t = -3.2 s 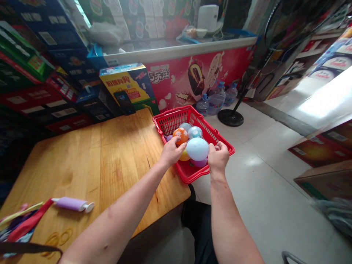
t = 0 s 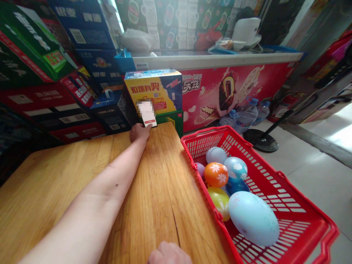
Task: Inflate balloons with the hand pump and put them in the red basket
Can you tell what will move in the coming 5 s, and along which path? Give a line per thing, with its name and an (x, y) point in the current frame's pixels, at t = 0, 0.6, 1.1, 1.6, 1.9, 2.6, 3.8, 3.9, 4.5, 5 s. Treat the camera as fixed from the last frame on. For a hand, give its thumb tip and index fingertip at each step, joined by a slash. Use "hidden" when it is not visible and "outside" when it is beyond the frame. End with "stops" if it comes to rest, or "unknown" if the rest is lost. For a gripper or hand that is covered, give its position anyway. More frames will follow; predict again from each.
purple hand pump: outside outside outside outside outside outside (96, 261) (97, 260) (101, 251) outside

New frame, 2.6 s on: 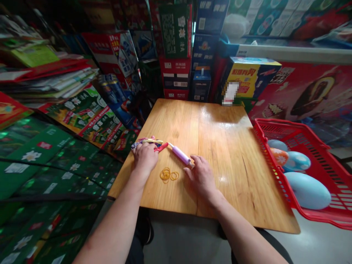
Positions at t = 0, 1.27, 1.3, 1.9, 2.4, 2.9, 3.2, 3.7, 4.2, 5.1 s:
purple hand pump: (181, 155) (217, 145) (217, 145) (214, 146) (207, 144) (196, 148) (195, 152) stops
red balloon: (159, 148) (190, 162) (190, 162) (188, 159) (189, 154) (169, 144) (167, 143) (167, 144) (169, 145) (170, 146)
left hand: (159, 150)/(159, 150) (194, 154)/(194, 161) (195, 154)/(194, 161) (187, 152)/(184, 152) (196, 155)/(198, 158) (174, 142)/(173, 143) (172, 142)/(169, 141) (174, 143)/(170, 142) (177, 145)/(172, 144) (179, 147)/(176, 145)
right hand: (188, 168)/(188, 158) (202, 157)/(205, 158) (202, 157)/(206, 158) (201, 158)/(202, 155) (194, 154)/(194, 159) (193, 157)/(196, 161) (198, 162)/(198, 162) (197, 164)/(196, 162) (196, 164)/(194, 161) (194, 162)/(193, 162)

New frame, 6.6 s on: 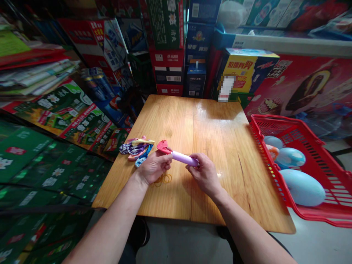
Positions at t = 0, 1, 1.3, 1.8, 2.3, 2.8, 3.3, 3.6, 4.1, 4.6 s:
purple hand pump: (184, 158) (184, 158) (185, 157) (185, 156) (177, 148) (179, 150) (181, 152) (180, 151) (171, 145) (177, 149)
red balloon: (163, 147) (160, 147) (160, 147) (161, 147) (155, 144) (150, 145) (147, 143) (149, 142) (142, 143) (145, 143)
left hand: (173, 156)/(170, 152) (171, 155)/(169, 151) (173, 154)/(171, 148) (174, 151)/(175, 145) (163, 142)/(163, 139) (168, 146)/(167, 145) (166, 146)/(165, 146) (166, 146)/(166, 146) (158, 142)/(160, 139) (162, 144)/(164, 142)
right hand: (189, 166)/(189, 160) (188, 165)/(188, 160) (189, 164)/(189, 159) (189, 164)/(189, 158) (202, 151)/(199, 153) (197, 154)/(197, 156) (202, 152)/(201, 153) (200, 153)/(199, 153) (204, 151)/(204, 150) (206, 151)/(207, 149)

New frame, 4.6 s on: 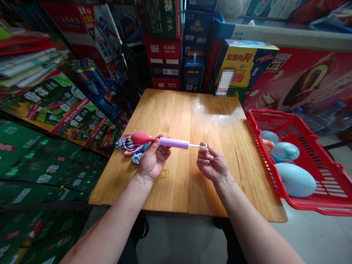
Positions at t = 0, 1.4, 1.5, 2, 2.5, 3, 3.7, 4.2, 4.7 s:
purple hand pump: (174, 143) (166, 140) (172, 144) (171, 144) (177, 148) (178, 148) (179, 148) (177, 149) (165, 142)
red balloon: (141, 138) (131, 136) (136, 138) (137, 138) (142, 141) (142, 141) (141, 141) (141, 140) (128, 139)
left hand: (158, 139)/(161, 136) (153, 138)/(156, 135) (157, 140)/(160, 136) (156, 139)/(159, 136) (161, 142)/(164, 140) (163, 145)/(166, 141) (163, 145)/(166, 141) (160, 144)/(164, 140) (152, 140)/(156, 137)
right hand: (203, 145)/(204, 144) (204, 146)/(207, 144) (202, 148)/(203, 147) (201, 147)/(203, 146) (196, 149)/(197, 148) (196, 150)/(197, 148) (197, 152)/(197, 149) (199, 152)/(198, 150) (204, 149)/(205, 147)

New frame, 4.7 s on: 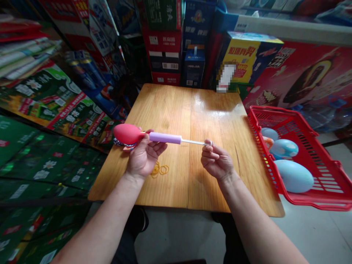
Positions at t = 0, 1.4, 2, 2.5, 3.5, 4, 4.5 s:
purple hand pump: (166, 138) (169, 141) (176, 143) (177, 144) (164, 137) (175, 142) (178, 144)
red balloon: (128, 134) (133, 133) (137, 137) (138, 137) (125, 132) (141, 136) (139, 138)
left hand: (152, 136)/(156, 133) (153, 136)/(157, 133) (157, 137)/(162, 135) (162, 140)/(166, 137) (152, 135)/(155, 132) (159, 137)/(162, 135) (164, 141)/(167, 137)
right hand: (205, 145)/(205, 143) (203, 146)/(204, 144) (201, 147)/(201, 145) (196, 149)/(197, 147) (204, 143)/(205, 141) (199, 143)/(200, 143) (196, 145)/(196, 145)

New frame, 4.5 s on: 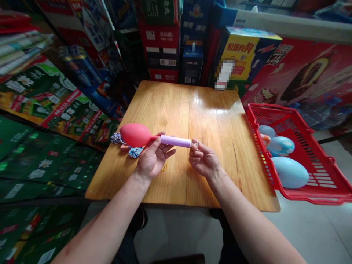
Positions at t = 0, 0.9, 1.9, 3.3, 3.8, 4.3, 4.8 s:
purple hand pump: (175, 142) (166, 137) (173, 141) (175, 142) (169, 140) (163, 136) (173, 141)
red balloon: (135, 135) (125, 131) (132, 135) (134, 133) (128, 134) (123, 128) (134, 131)
left hand: (161, 138)/(165, 134) (150, 133)/(153, 130) (159, 138)/(163, 135) (160, 138)/(164, 134) (153, 134)/(157, 131) (148, 132)/(151, 130) (157, 135)/(161, 133)
right hand: (193, 142)/(194, 142) (199, 141)/(200, 139) (192, 144)/(191, 143) (193, 144)/(193, 143) (196, 143)/(196, 141) (200, 140)/(201, 140) (194, 143)/(194, 142)

